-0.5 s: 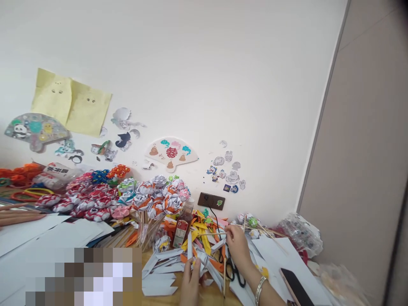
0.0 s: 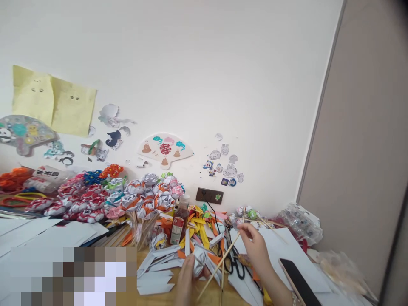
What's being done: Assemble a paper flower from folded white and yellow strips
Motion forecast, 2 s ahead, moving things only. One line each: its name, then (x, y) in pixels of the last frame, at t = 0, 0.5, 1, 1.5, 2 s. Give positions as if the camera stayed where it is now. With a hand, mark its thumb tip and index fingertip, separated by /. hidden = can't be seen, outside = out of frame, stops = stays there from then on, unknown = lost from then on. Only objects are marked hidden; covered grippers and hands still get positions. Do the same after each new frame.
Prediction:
white and yellow paper flower: (200, 265) (206, 265) (208, 268) (210, 267) (212, 269)
wooden skewer stem: (219, 265) (211, 288) (217, 285) (217, 282) (215, 296)
yellow hot glue gun: (262, 270) (262, 270) (258, 270) (258, 256) (254, 265)
right hand: (242, 230)/(237, 229) (229, 253)/(224, 251) (256, 284)/(263, 265) (262, 265)/(266, 249) (257, 279)/(263, 252)

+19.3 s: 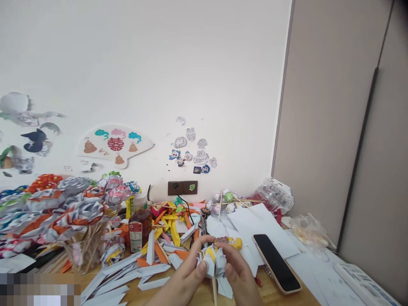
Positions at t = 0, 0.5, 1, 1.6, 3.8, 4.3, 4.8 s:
white and yellow paper flower: (212, 261) (209, 265) (210, 266) (211, 269) (182, 237) (188, 233) (191, 239)
wooden skewer stem: (215, 292) (209, 298) (212, 297) (213, 301) hidden hidden (195, 283)
left hand: (208, 260)/(216, 241) (216, 276)/(217, 242) (209, 271)/(216, 239) (216, 276)/(222, 243) (184, 253)/(192, 215) (195, 240)/(190, 217) (197, 244)/(197, 225)
right hand: (227, 265)/(215, 247) (224, 276)/(214, 250) (227, 275)/(212, 248) (226, 279)/(211, 253) unknown

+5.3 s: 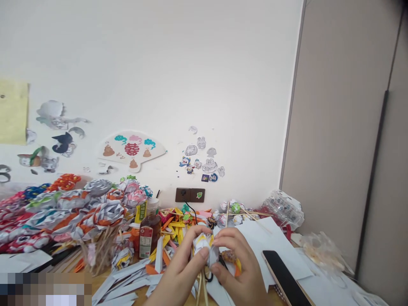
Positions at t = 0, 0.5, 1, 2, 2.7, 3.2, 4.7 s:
white and yellow paper flower: (205, 249) (202, 251) (199, 250) (198, 252) (194, 247) (193, 249) (195, 255)
wooden skewer stem: (205, 288) (199, 288) (198, 287) (196, 290) (194, 291) (193, 293) hidden
left hand: (207, 244)/(210, 234) (203, 243)/(206, 234) (199, 243)/(205, 231) (199, 246)/(204, 234) (193, 238)/(198, 231) (198, 246)/(199, 232) (201, 257)/(207, 237)
right hand: (211, 264)/(211, 245) (204, 274)/(201, 243) (205, 263)/(199, 245) (212, 267)/(207, 243) (197, 261)/(197, 241) (201, 261)/(201, 240) (212, 252)/(212, 259)

